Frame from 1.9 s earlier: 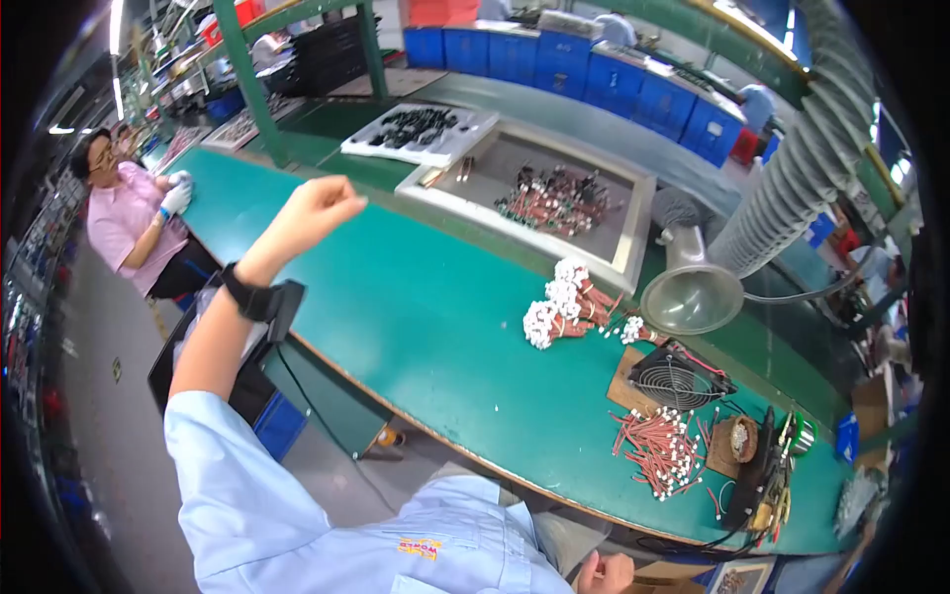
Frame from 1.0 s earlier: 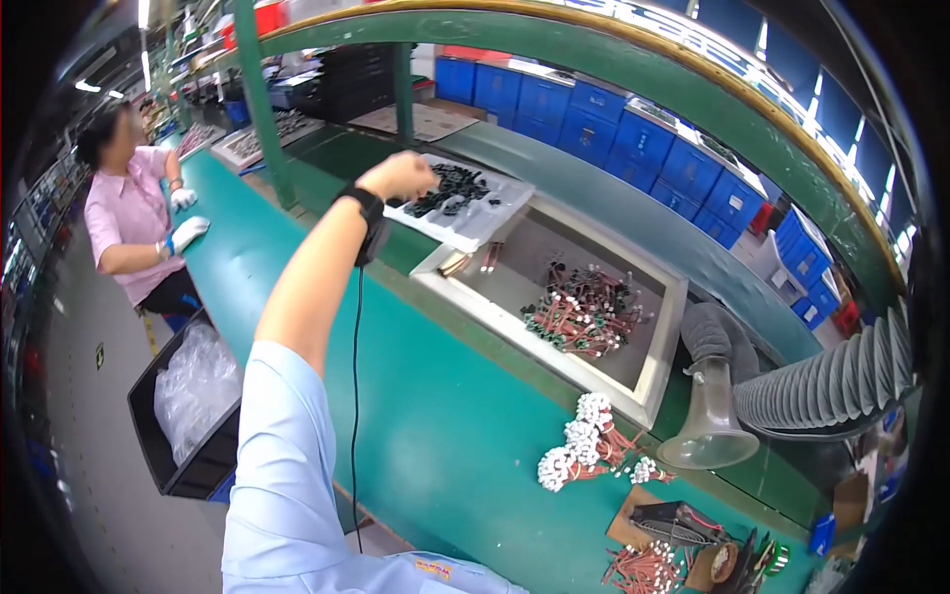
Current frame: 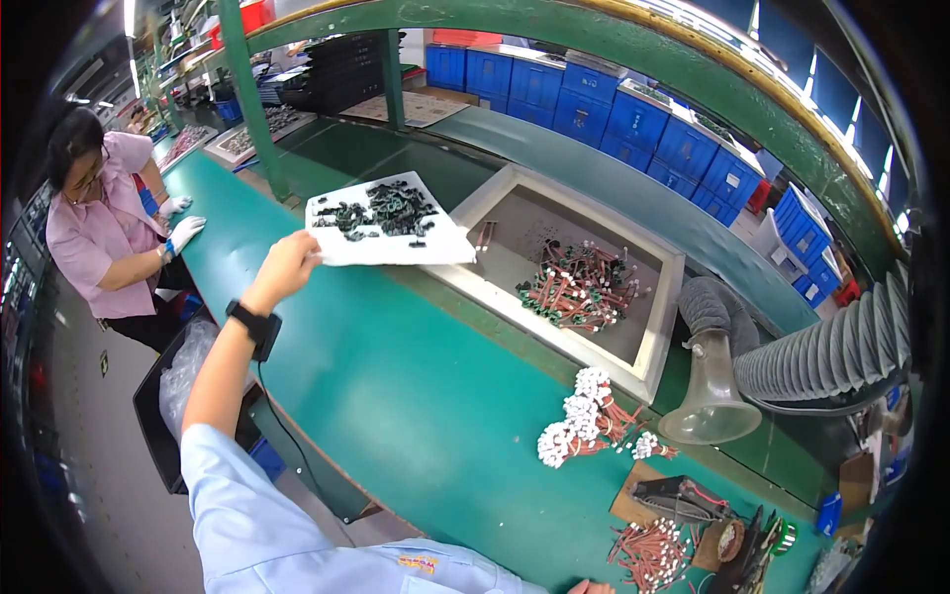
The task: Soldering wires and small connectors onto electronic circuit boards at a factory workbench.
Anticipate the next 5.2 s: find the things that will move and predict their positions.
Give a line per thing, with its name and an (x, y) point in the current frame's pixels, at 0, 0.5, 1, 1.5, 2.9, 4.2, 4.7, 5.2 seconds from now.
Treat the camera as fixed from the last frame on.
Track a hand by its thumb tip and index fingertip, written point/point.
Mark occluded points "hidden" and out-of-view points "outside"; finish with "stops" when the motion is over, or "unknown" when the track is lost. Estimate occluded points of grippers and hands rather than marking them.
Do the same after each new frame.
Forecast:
white plastic compartment tray: (386, 221) (343, 395) (325, 340) stops
handful of small green circuit boards: hidden hidden hidden (349, 314) (345, 299) (474, 390) (589, 522) (578, 517)
left hand: (316, 260)/(313, 255) (300, 504)/(298, 496) (232, 401)/(237, 396) (343, 325)/(314, 293) (365, 316)/(350, 294) (493, 406)/(496, 388) (581, 546)/(603, 516) (520, 271)/(509, 263)
right hand: (595, 565)/(594, 578) (585, 576)/(584, 587) (577, 580)/(580, 588) (565, 584)/(570, 587) (557, 588)/(563, 590) (553, 591)/(559, 591) (553, 592)/(559, 592) outside

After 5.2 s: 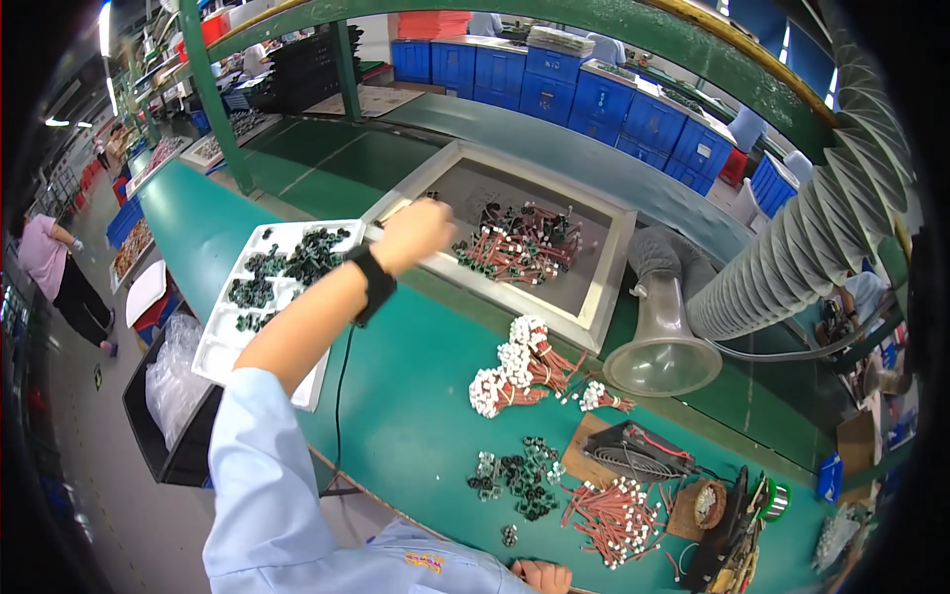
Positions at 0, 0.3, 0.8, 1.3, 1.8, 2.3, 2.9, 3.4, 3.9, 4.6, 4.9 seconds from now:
small bunch of circuit boards with red wires: (426, 209) (426, 209) (439, 209) (543, 504) outside outside (554, 590) outside (542, 551) (422, 219) (422, 227)
left hand: (448, 229)/(439, 224) (415, 216)/(401, 214) (425, 216)/(423, 212) (482, 459)/(509, 453) (500, 556)/(533, 565) outside outside/(517, 589) outside/(513, 593) (505, 556)/(504, 552) (434, 226)/(415, 216) (499, 282)/(478, 239)
right hand: (516, 581)/(523, 571) (516, 567)/(520, 557) (508, 565)/(512, 555) (510, 560)/(518, 561) outside outside outside/(560, 580) outside/(560, 590) (552, 587)/(575, 549) (546, 567)/(551, 564) (547, 565)/(553, 559)

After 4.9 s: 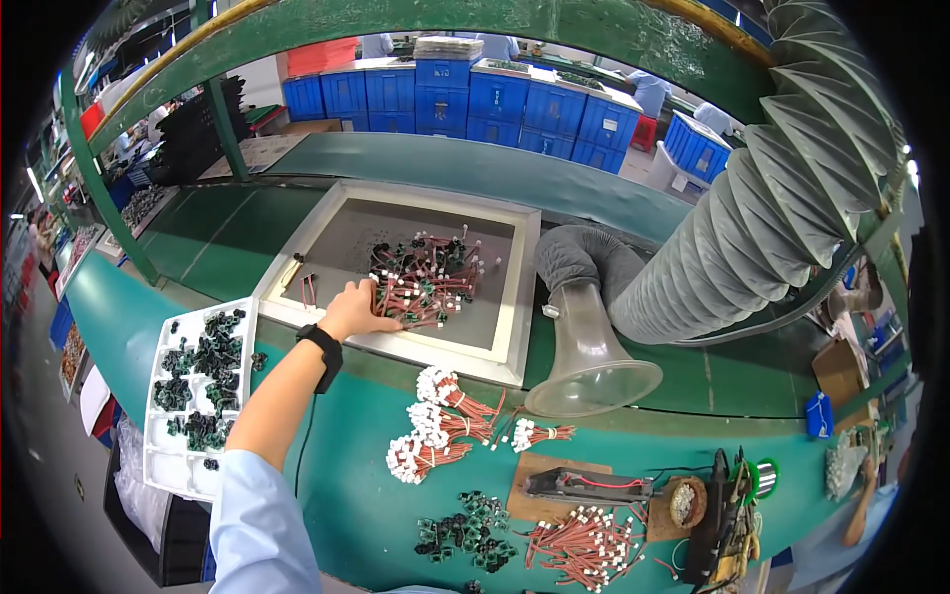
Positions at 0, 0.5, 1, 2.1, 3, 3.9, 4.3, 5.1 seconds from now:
small cluster of green and black circuit boards: (258, 361) (258, 361) (258, 361) (266, 376) (401, 480) (470, 472) stops
black soldering iron with solder feed tube: (741, 495) (741, 495) (741, 495) (741, 495) (741, 495) (741, 495) (741, 495) (735, 514)
left hand: (399, 328)/(371, 286) (323, 289)/(315, 283) (409, 410)/(418, 363) (265, 389)/(267, 369) (397, 503)/(413, 492) (364, 540)/(363, 537) (377, 546)/(375, 541) (370, 545)/(369, 544)
right hand: outside (532, 587)/(533, 579) outside/(531, 592) outside/(526, 589) outside (603, 530)/(621, 506) (595, 563)/(610, 533) (736, 547)/(728, 525)

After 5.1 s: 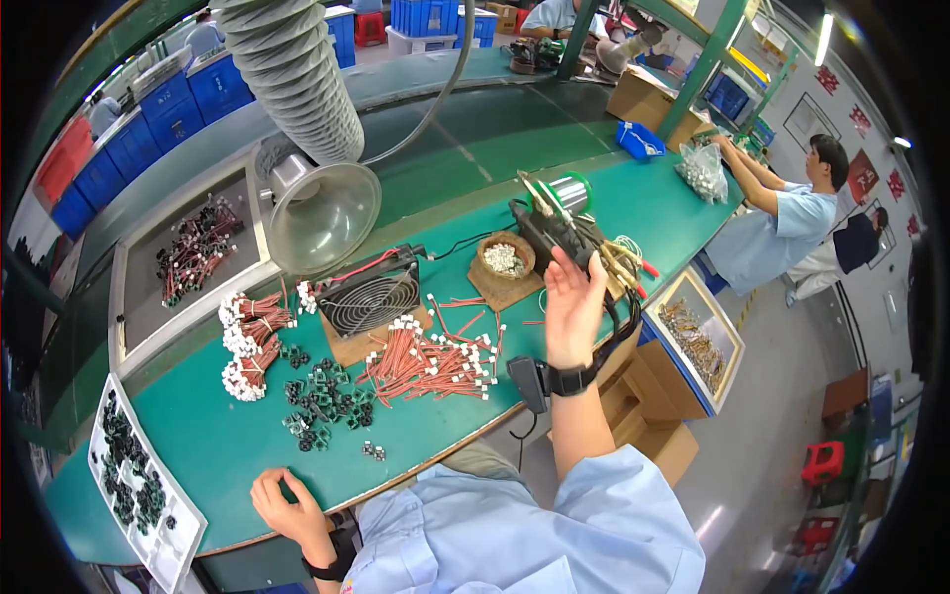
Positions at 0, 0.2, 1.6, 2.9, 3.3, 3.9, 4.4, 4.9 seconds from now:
black soldering iron with solder feed tube: (561, 235) (558, 297) (600, 322) (585, 251) (566, 228) (565, 238) (561, 329) (475, 352)
left hand: (286, 477)/(284, 476) (286, 475)/(284, 475) (400, 516)/(391, 505) (410, 520)/(403, 505) (385, 515)/(382, 506) (380, 538)/(380, 534) (360, 464)/(355, 451) (391, 470)/(385, 458)
right hand: (594, 262)/(570, 251) (558, 322)/(565, 299) (597, 356)/(609, 321) (625, 283)/(607, 269) (606, 251)/(587, 238) (600, 267)/(583, 253) (563, 343)/(566, 326) (472, 386)/(469, 372)

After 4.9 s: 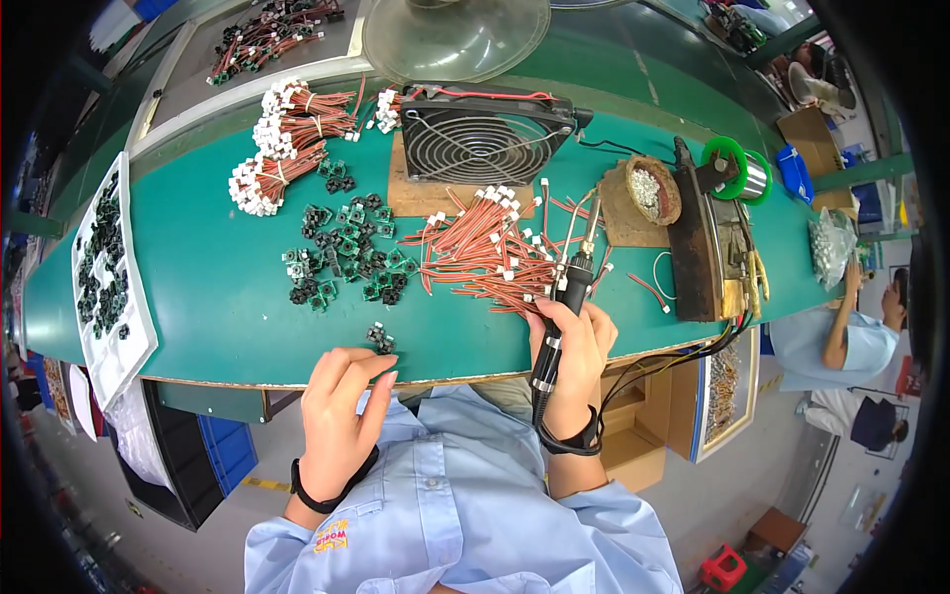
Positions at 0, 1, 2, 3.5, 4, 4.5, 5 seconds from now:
black soldering iron with solder feed tube: (572, 287) (496, 340) (550, 320) (488, 304) (468, 310) stops
small green circuit board with black component: (382, 339) (382, 339) (386, 342) (425, 412) (409, 414) (417, 415) (419, 415)
red wire with white connector: hidden (464, 396) (487, 379) (452, 410) (427, 416) stops
left hand: (390, 379)/(390, 364) (440, 404)/(440, 396) (385, 356)/(378, 338) (412, 398)/(424, 382) (388, 401)/(410, 386) (397, 404)/(416, 385) unknown
right hand: (536, 318)/(547, 304) (483, 407)/(476, 391) (501, 385)/(530, 370) (458, 414)/(491, 380) (434, 423)/(459, 396) stops

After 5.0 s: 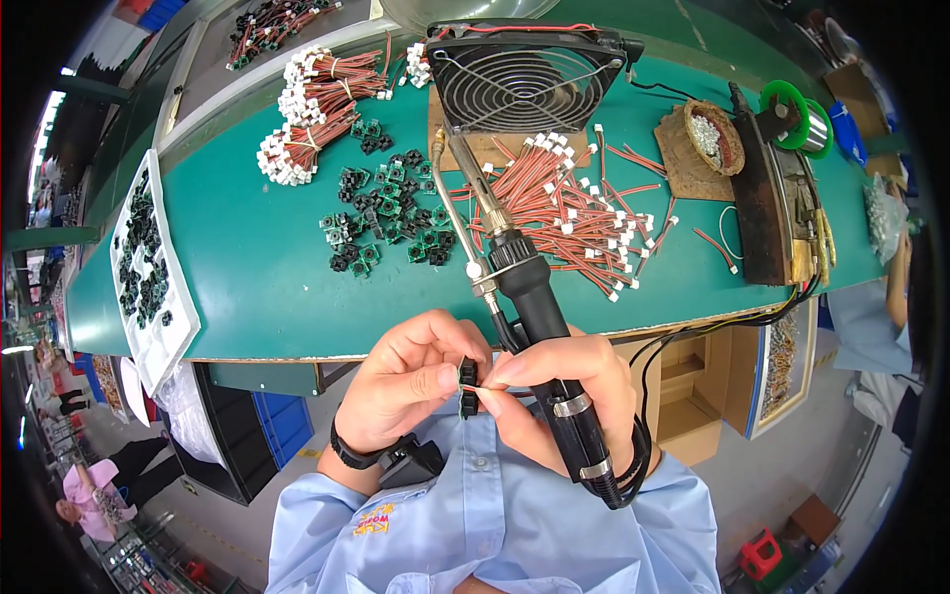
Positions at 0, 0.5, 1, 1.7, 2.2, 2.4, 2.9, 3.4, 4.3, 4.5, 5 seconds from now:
black soldering iron with solder feed tube: (521, 269) (516, 268) (521, 267) (593, 270) (568, 410) (563, 407) (564, 404) (565, 401) (571, 408) (574, 411) (670, 270)
small green circuit board with black component: (469, 388) (471, 387) (473, 387) (465, 359) (452, 308) (452, 310) (453, 311) (457, 310) (455, 311) (454, 313) (424, 324)
red wire with white connector: (481, 389) (487, 387) (493, 388) (519, 338) (488, 270) (489, 274) (488, 274) (490, 273) (488, 272) (485, 273) (470, 285)
right hand: (481, 400)/(515, 364) (489, 396)/(517, 358) (496, 396)/(521, 356) (538, 364)/(568, 320) (552, 453)/(574, 424) (549, 450)/(566, 425) (549, 448)/(566, 424) (551, 445)/(568, 422) (556, 456)/(576, 427) (567, 456)/(588, 427) (616, 296)/(650, 273)

